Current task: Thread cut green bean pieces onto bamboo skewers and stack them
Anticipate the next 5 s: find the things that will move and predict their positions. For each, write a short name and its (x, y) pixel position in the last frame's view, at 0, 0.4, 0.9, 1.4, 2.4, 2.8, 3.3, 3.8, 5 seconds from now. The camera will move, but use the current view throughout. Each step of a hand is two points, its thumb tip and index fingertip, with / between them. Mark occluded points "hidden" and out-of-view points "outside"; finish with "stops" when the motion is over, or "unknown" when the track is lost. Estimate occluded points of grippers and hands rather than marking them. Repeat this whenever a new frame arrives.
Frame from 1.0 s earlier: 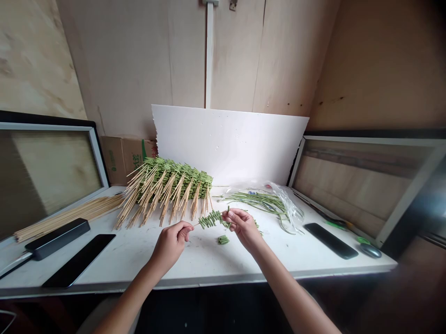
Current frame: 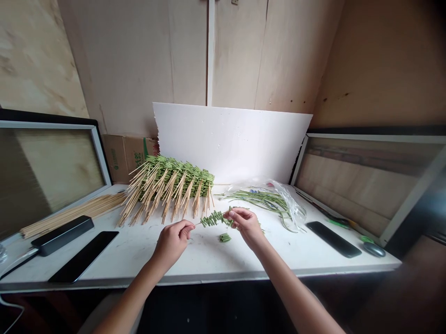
right hand: (230, 213)/(229, 213) (228, 214)/(229, 213) (230, 211)/(229, 212) (227, 212)/(226, 215) (227, 211)/(225, 213) (233, 208)/(232, 203) (231, 208)/(229, 205) (235, 210)/(237, 208) (230, 210)/(229, 210)

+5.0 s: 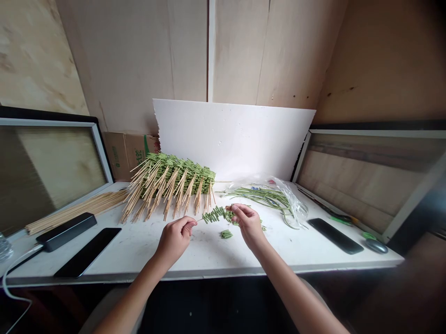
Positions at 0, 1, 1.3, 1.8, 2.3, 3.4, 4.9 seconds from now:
right hand: (232, 207)/(231, 207) (231, 208)/(229, 209) (230, 209)/(228, 209) (225, 213)/(225, 216) (225, 228)/(223, 227) (236, 206)/(232, 203) (232, 208)/(232, 206)

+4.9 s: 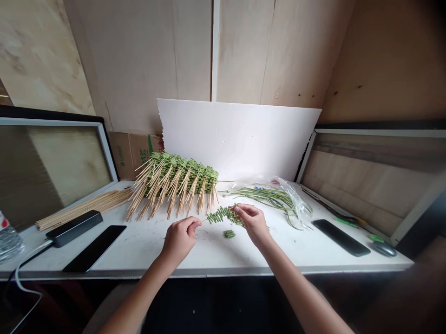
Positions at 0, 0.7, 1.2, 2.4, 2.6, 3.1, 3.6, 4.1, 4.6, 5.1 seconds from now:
cut green bean piece: hidden hidden hidden hidden (229, 228) (234, 208) (235, 206) (234, 206) (233, 209) (231, 210)
right hand: (235, 208)/(235, 206) (235, 208)/(234, 209) (233, 210)/(231, 210) (229, 230)/(230, 229) (229, 227)/(229, 225) (236, 209)/(234, 207) (238, 206)/(234, 204) (237, 205)/(233, 205) (235, 207)/(232, 207) (232, 209)/(230, 207)

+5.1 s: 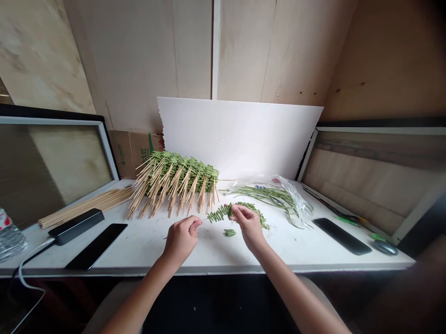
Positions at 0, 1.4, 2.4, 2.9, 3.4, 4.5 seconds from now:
bamboo skewer with green bean pieces: (215, 216) (213, 212) (215, 215) (215, 215) (215, 216) (224, 211)
right hand: (233, 208)/(230, 206) (230, 229)/(231, 230) (238, 205)/(234, 207) (237, 205)/(234, 207) (234, 207)/(232, 207) (241, 202)/(239, 201)

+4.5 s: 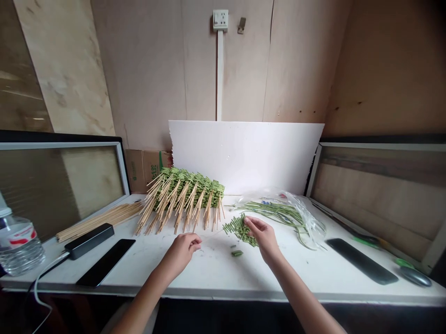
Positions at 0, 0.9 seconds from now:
bamboo skewer with green bean pieces: (229, 228) (165, 166)
left hand: (201, 244)/(204, 247) (158, 184)/(156, 185)
right hand: (245, 220)/(243, 218) (243, 253)/(236, 252)

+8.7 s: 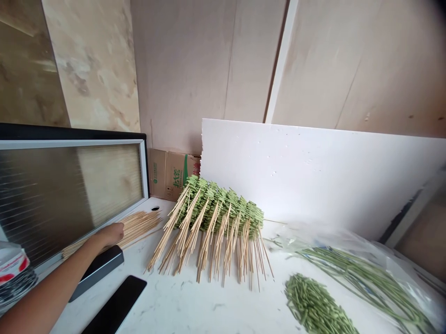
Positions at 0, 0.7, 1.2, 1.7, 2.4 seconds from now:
bare bamboo skewer: hidden (135, 183) (241, 298) (259, 325) outside
left hand: (124, 233)/(120, 233) (136, 195)/(129, 193) (235, 314)/(233, 310) outside outside

